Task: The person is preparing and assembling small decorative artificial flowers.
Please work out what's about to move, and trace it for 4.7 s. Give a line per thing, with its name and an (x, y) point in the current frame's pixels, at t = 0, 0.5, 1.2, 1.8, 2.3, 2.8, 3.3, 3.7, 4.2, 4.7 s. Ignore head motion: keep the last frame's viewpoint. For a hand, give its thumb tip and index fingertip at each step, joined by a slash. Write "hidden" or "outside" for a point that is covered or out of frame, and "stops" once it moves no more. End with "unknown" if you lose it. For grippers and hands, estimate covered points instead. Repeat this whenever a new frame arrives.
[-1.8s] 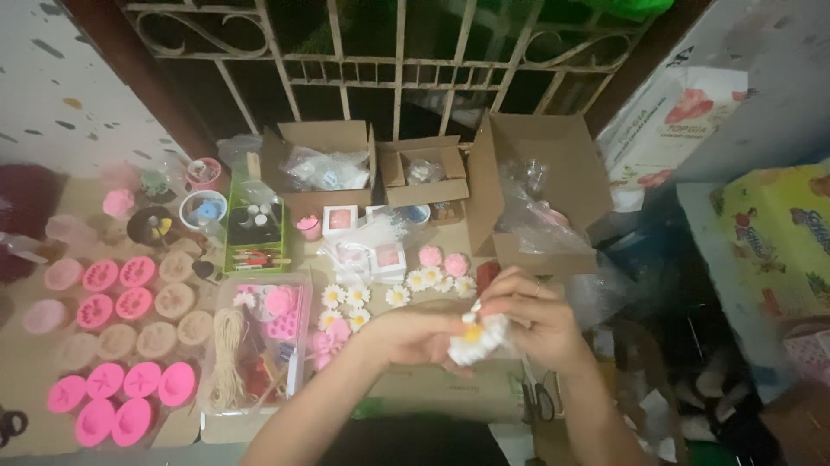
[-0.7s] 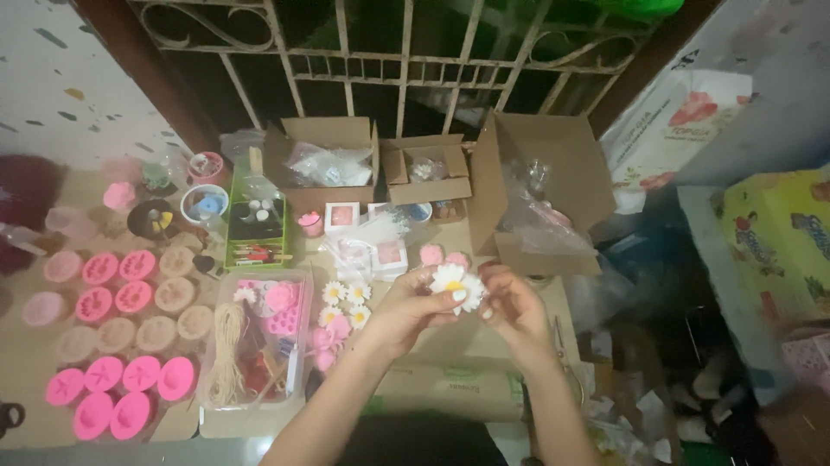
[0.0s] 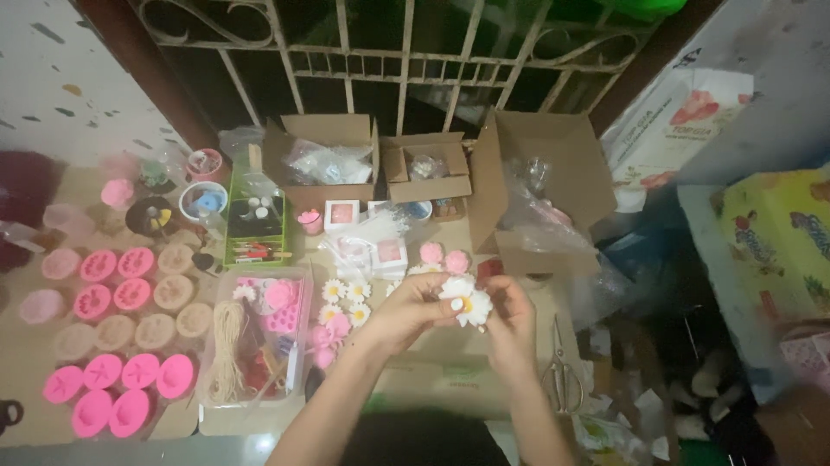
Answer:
white daisy flower with yellow center: (466, 302) (466, 307) (453, 308) (456, 295) (454, 298) (460, 301) (466, 309) (460, 321) (456, 303) (456, 267)
left hand: (458, 302)/(468, 289) (461, 308)/(463, 286) (453, 318)/(445, 273) (460, 308)/(447, 282) (458, 309)/(445, 293) (459, 308)/(451, 290) (459, 313)/(463, 289) (456, 324)/(464, 304) (455, 304)/(449, 271) (429, 260)/(432, 244)
right hand: (479, 300)/(485, 289) (477, 310)/(482, 295) (489, 316)/(487, 304) (481, 302)/(489, 285) (486, 289)/(488, 285) (485, 282)/(491, 277) (474, 294)/(458, 287) (463, 306)/(447, 310) (458, 334)/(471, 271) (450, 292)/(464, 245)

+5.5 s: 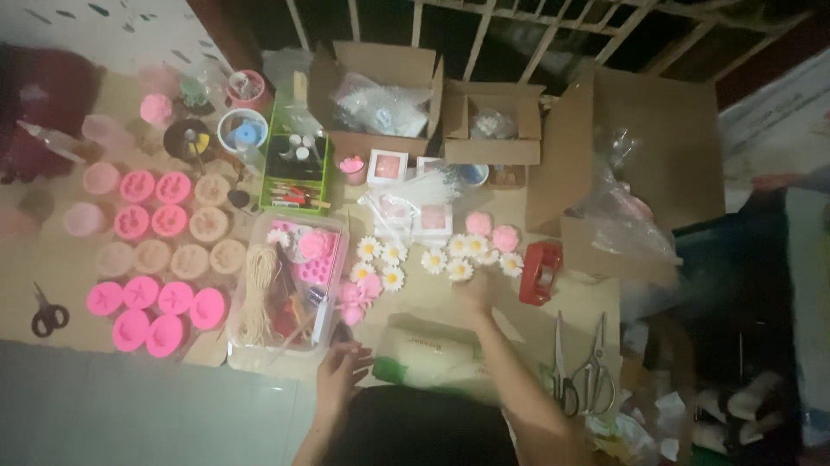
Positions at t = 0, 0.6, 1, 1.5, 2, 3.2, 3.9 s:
white daisy flower with yellow center: (392, 277) (392, 277) (392, 277) (392, 277) (392, 277) (392, 277) (426, 282)
roll of plastic wrap with green print: (444, 362) (471, 380) (462, 373) (462, 382) (460, 369) (438, 344) (448, 351)
left hand: (353, 353)/(358, 348) (426, 382)/(421, 361) (448, 361)/(447, 356) (450, 321)/(448, 316) (448, 339)/(446, 335) (462, 372)/(467, 365) (469, 366)/(473, 360)
right hand: (458, 281)/(469, 267) (552, 369)/(558, 368) (543, 364)/(545, 363) (479, 352)/(477, 348) (485, 342)/(482, 337) (397, 273)/(409, 249) (431, 291)/(426, 271)

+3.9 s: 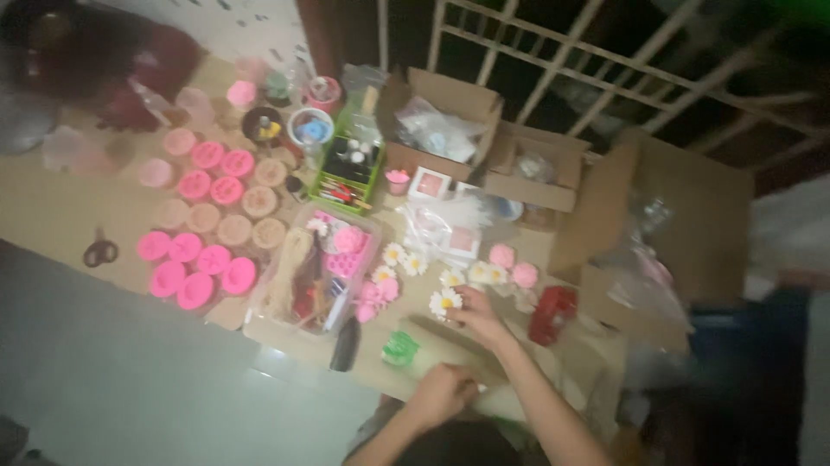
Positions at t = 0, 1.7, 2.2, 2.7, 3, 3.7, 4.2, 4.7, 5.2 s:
white daisy flower with yellow center: (445, 303) hidden hidden (616, 426) (566, 314) (477, 337) (477, 348) (484, 362) (490, 360)
roll of plastic wrap with green print: (456, 371) (489, 379) (487, 387) (486, 388) (483, 383) (475, 384) (475, 383) (470, 387) (482, 386)
left hand: (473, 392)/(478, 387) (482, 342)/(486, 343) (482, 350)/(486, 346) (483, 346)/(485, 343) (482, 339)/(483, 336) (480, 323)/(485, 323) (482, 317)/(485, 316) (483, 338)/(483, 339) (490, 364)/(492, 348)

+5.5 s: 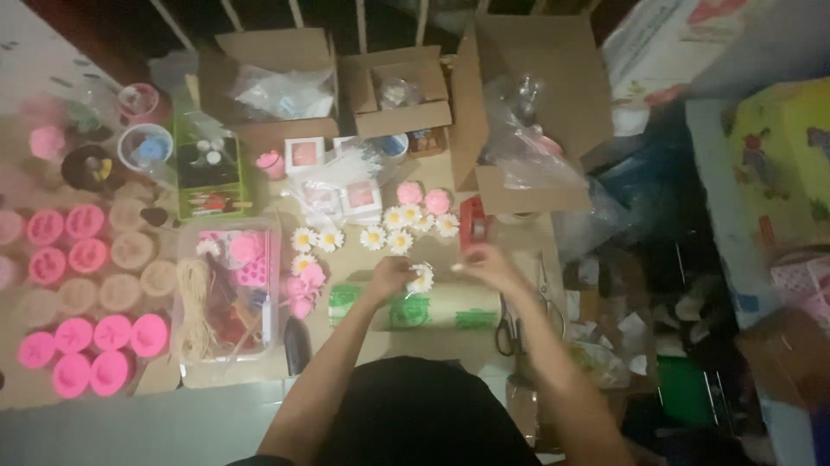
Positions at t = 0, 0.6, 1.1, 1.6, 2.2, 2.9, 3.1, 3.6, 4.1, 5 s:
white daisy flower with yellow center: (420, 278) (421, 283) (418, 280) (417, 278) (419, 265) (420, 262) (419, 263) (420, 256) (427, 212) (498, 180)
black-handled scissors: (507, 324) (520, 317) (484, 365) (494, 333) (490, 319) (455, 319) (446, 318) (433, 314) (522, 303) (543, 329)
left hand: (417, 273)/(412, 268) (419, 276)/(419, 276) (416, 274)/(415, 270) (417, 273)/(416, 267) (418, 259)/(415, 262) (419, 257)/(416, 260) (420, 258)/(419, 256) (416, 250)/(419, 251) (419, 208)/(426, 206) (488, 167)/(494, 166)
right hand: (462, 269)/(463, 257) (519, 333)/(529, 342) (503, 363)/(475, 382) (486, 339)/(493, 341) (506, 340)/(508, 311) (464, 342)/(476, 329) (454, 342)/(462, 324) (448, 341)/(452, 324) (508, 316)/(523, 318) (519, 216)/(517, 214)

